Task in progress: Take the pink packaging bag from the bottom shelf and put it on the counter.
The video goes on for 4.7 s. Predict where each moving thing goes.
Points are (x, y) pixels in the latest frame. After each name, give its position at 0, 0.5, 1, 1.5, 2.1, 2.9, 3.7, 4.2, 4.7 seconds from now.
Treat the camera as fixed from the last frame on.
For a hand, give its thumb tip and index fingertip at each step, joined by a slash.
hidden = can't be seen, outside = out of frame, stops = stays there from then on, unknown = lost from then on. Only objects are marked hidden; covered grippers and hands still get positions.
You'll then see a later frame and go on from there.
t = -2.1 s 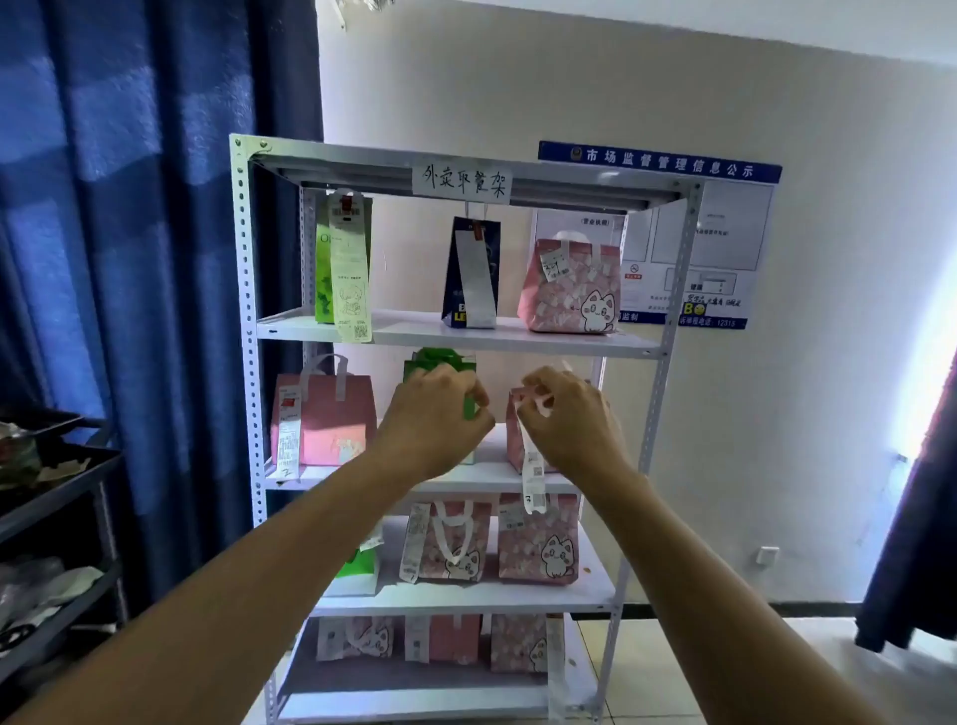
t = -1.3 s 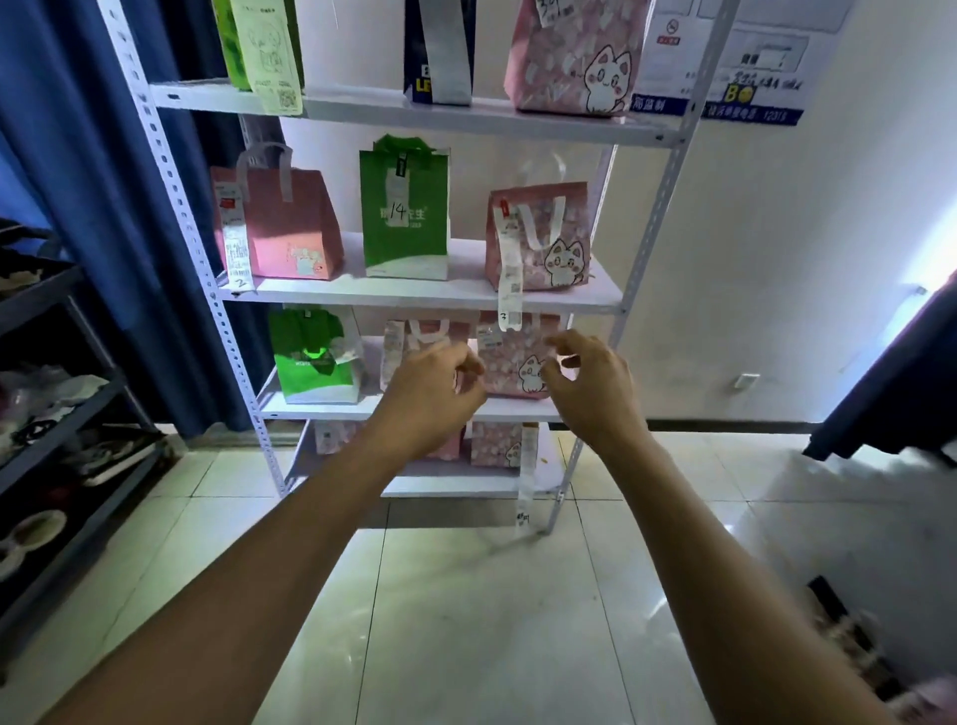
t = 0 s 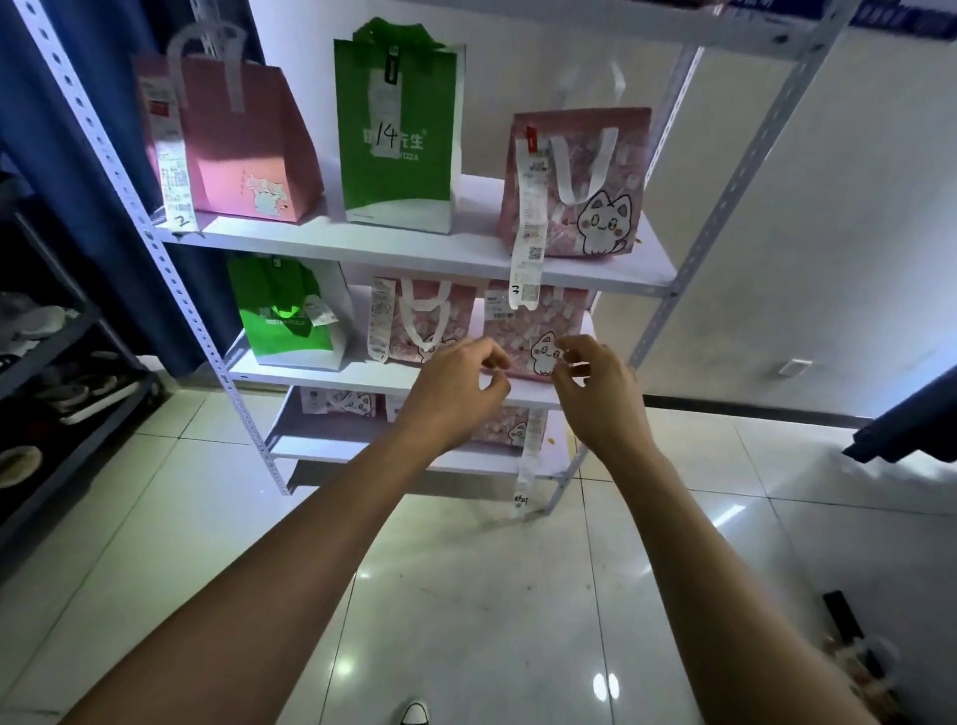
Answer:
pink cat-print bag with long receipt: (505, 428) (505, 428) (505, 428) (505, 428) (505, 428) (506, 419) (517, 442) (546, 459) (657, 459)
left hand: (505, 375)/(510, 368) (547, 385)/(551, 382) (534, 415)/(537, 411) (499, 461)/(498, 450) (489, 448)/(477, 433) (482, 427)/(470, 412) (485, 457)/(481, 443) (512, 479)/(506, 462) (606, 476)/(597, 453)
right hand: (559, 364)/(557, 343) (591, 393)/(586, 378) (576, 426)/(569, 414) (545, 456)/(547, 442) (534, 449)/(550, 433) (533, 438)/(541, 424) (545, 477)/(550, 460) (582, 500)/(588, 483) (701, 512)/(706, 490)

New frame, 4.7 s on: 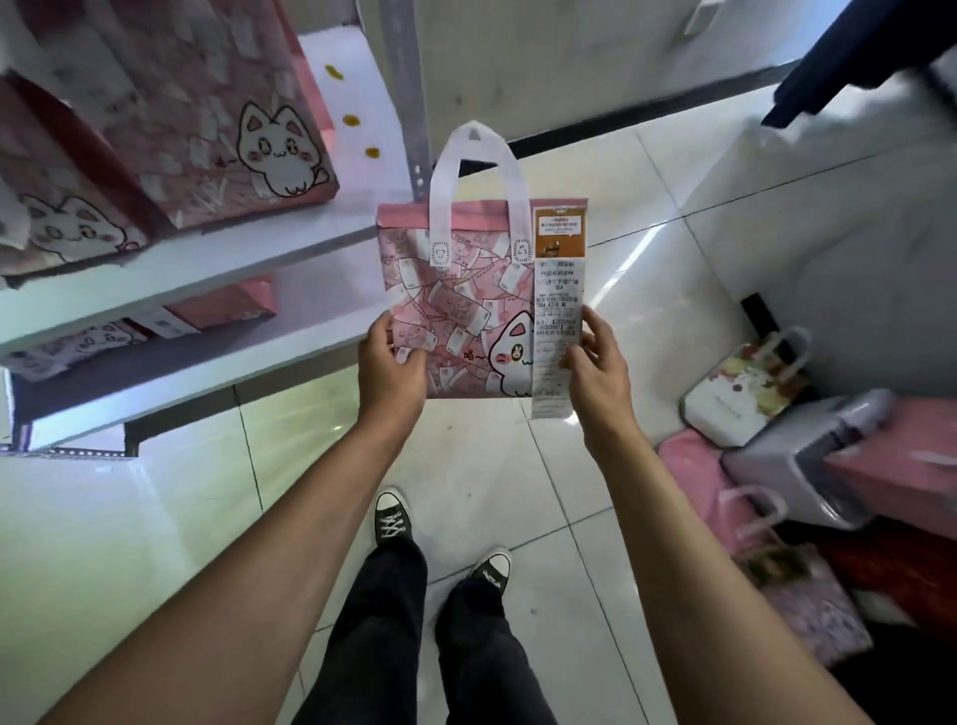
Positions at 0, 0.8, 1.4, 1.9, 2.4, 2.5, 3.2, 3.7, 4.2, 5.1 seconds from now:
pink cat-print bag with long receipt: (478, 303) outside hidden hidden hidden hidden hidden hidden hidden hidden
left hand: (420, 350)/(400, 312) outside outside unknown
right hand: (573, 351)/(578, 309) outside outside unknown

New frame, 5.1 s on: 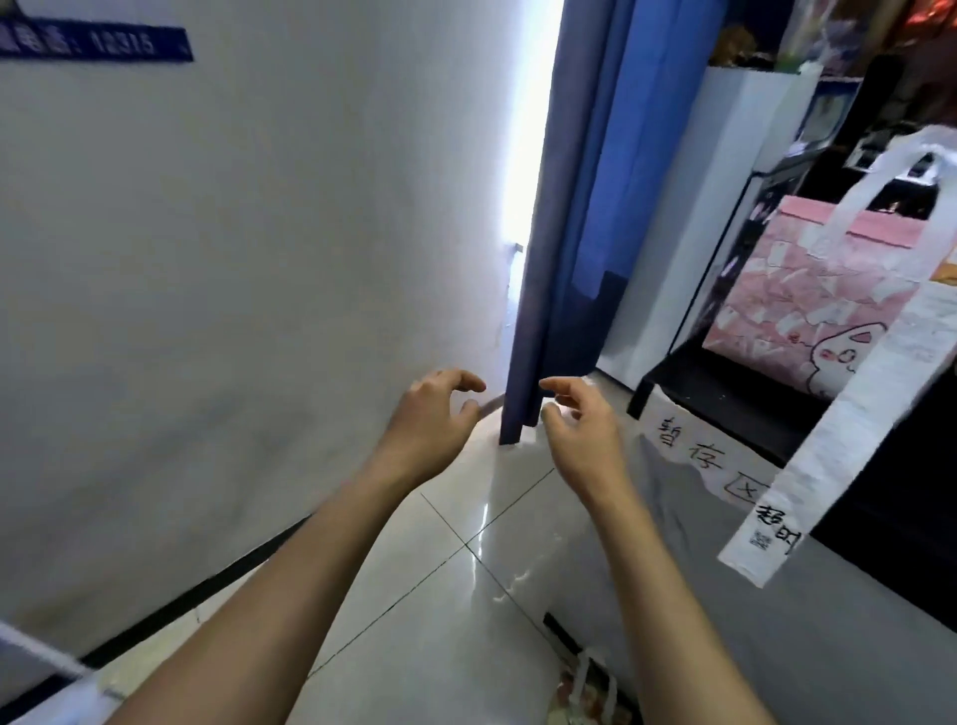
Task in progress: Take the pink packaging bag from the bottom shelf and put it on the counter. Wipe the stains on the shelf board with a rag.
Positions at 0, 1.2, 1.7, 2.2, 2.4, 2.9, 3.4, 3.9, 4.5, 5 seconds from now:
left hand: (461, 396)/(473, 384) outside outside outside outside outside outside unknown
right hand: (538, 402)/(529, 380) outside outside outside outside outside outside outside unknown

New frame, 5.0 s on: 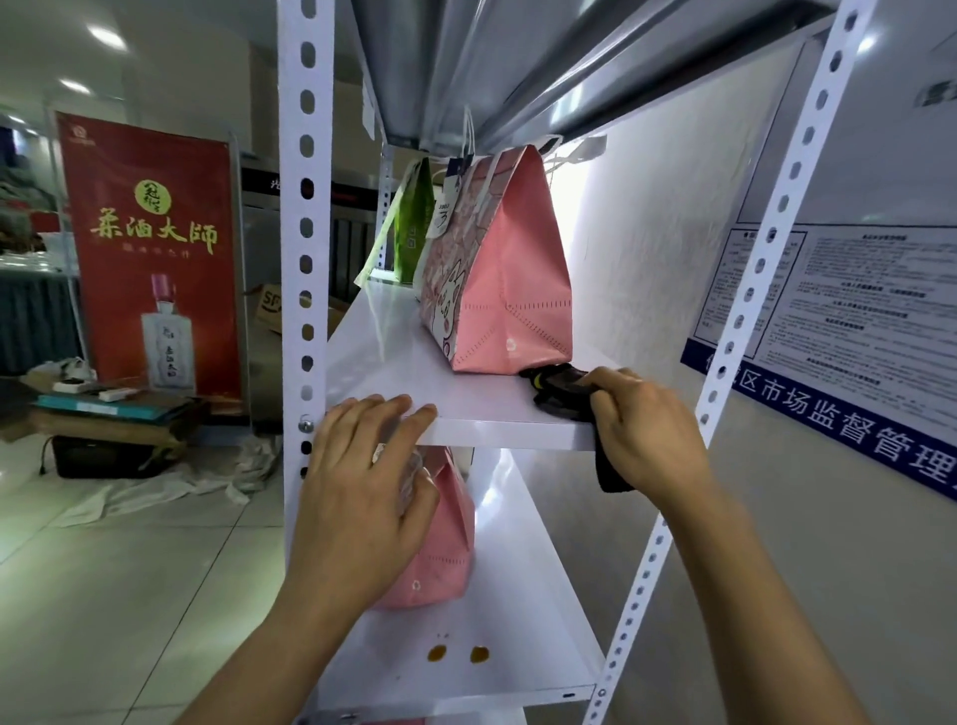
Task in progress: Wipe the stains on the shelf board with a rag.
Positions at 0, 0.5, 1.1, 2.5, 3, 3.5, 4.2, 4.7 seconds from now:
dark gray rag: (580, 407) (461, 409) (612, 395) (487, 410) (530, 408) (606, 405) (601, 484) (430, 639)
left hand: (421, 471)/(424, 414) (401, 454)/(404, 406) (406, 458)/(409, 412) (396, 457)/(411, 418) (395, 463)/(408, 418) (404, 466)/(409, 414) (394, 553)/(394, 471) outside/(366, 676)
right hand: (599, 392)/(570, 386) (483, 394)/(457, 379) (615, 392)/(624, 378) (513, 391)/(492, 392) (557, 396)/(533, 390) (632, 392)/(614, 391) (627, 522)/(599, 465) (444, 665)/(427, 623)

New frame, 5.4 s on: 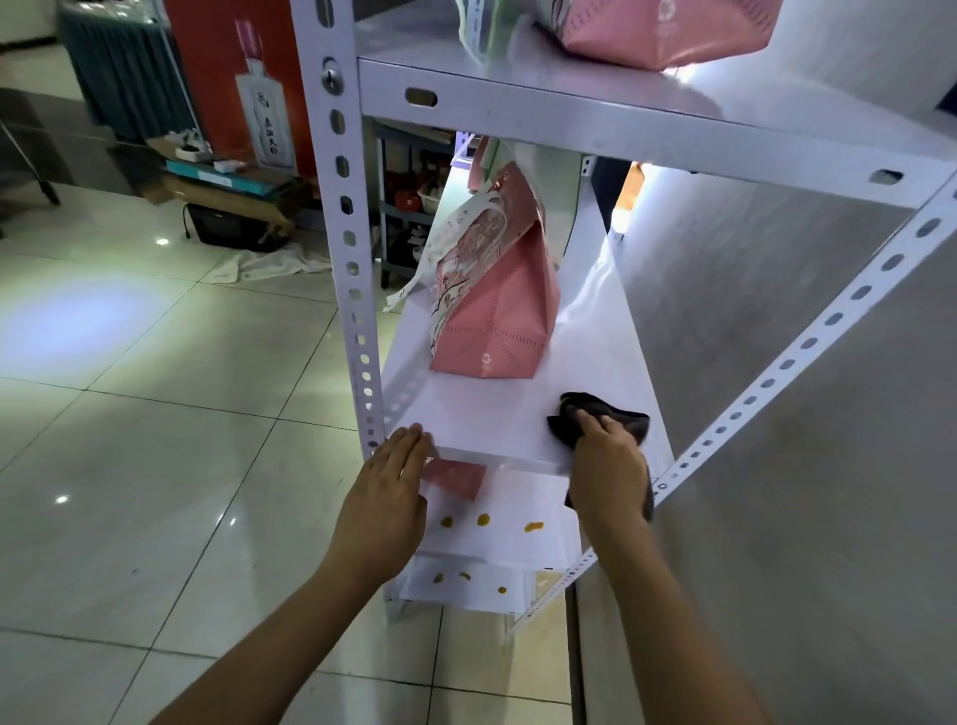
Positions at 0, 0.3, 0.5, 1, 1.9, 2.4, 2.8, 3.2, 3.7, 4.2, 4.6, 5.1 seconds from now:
dark gray rag: (595, 429) (603, 404) (596, 423) (515, 435) (508, 433) (578, 418) (580, 426) (576, 457) (511, 555) (442, 529) (446, 528) (489, 535)
left hand: (407, 496)/(423, 439) (410, 499)/(425, 442) (411, 503)/(423, 443) (419, 492)/(427, 430) (411, 491)/(423, 435) (409, 496)/(423, 439) (411, 509)/(420, 439) (416, 592)/(424, 525) (405, 610)/(413, 562) (402, 607)/(413, 564) (406, 603)/(416, 565) (425, 578)/(431, 547)
right hand: (594, 444)/(588, 406) (592, 403)/(601, 385) (571, 428)/(588, 395) (509, 443)/(509, 409) (504, 443)/(507, 408) (572, 409)/(579, 384) (566, 426)/(575, 396) (573, 462)/(573, 438) (518, 573)/(515, 535) (439, 542)/(434, 512) (438, 541)/(443, 512) (479, 548)/(490, 515)

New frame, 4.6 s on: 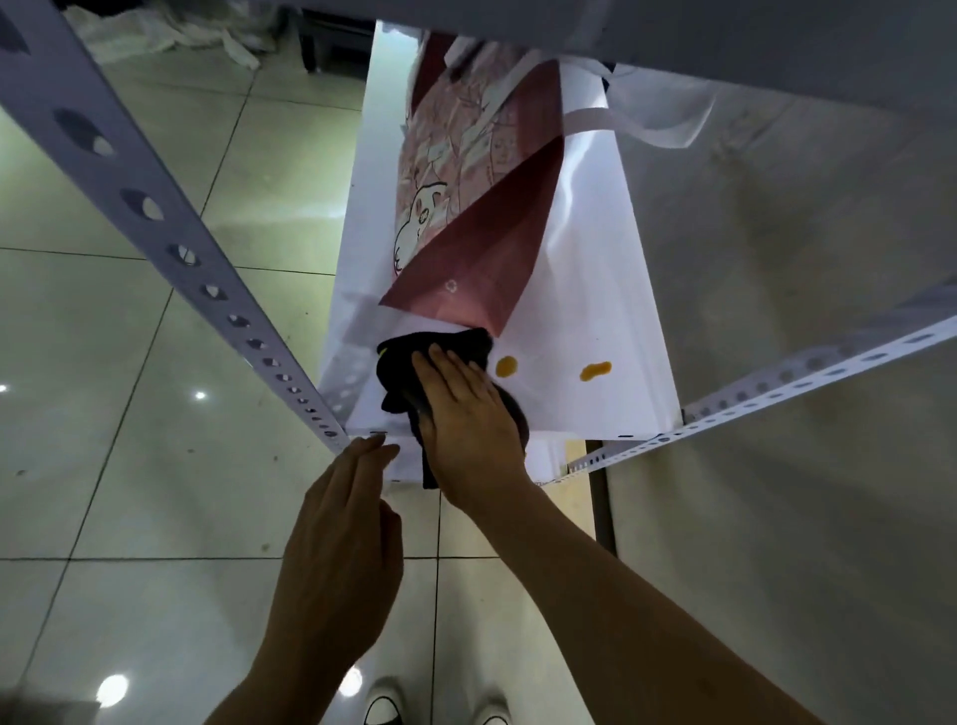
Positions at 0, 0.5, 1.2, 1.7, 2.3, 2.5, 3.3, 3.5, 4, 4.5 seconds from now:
dark gray rag: (441, 389) (520, 394) (569, 363) (599, 381) (574, 268) (566, 338) (538, 382) (453, 398) (601, 393) (601, 349)
pink cat-print bag with short label: (476, 202) (476, 202) (476, 202) (500, 172) (473, 180) stops
left hand: (379, 530)/(389, 460) (410, 478)/(416, 424) (470, 395)/(472, 344) (456, 338)/(447, 277) (438, 409)/(428, 356) (442, 455)/(435, 395) (432, 495)/(436, 414) (412, 522)/(402, 437) stops
right hand: (429, 412)/(431, 360) (503, 416)/(519, 360) (555, 368)/(572, 327) (584, 391)/(601, 346) (554, 260)/(562, 224) (551, 343)/(561, 299) (521, 387)/(535, 344) (439, 406)/(441, 360) (585, 400)/(599, 358) (575, 339)/(603, 305)

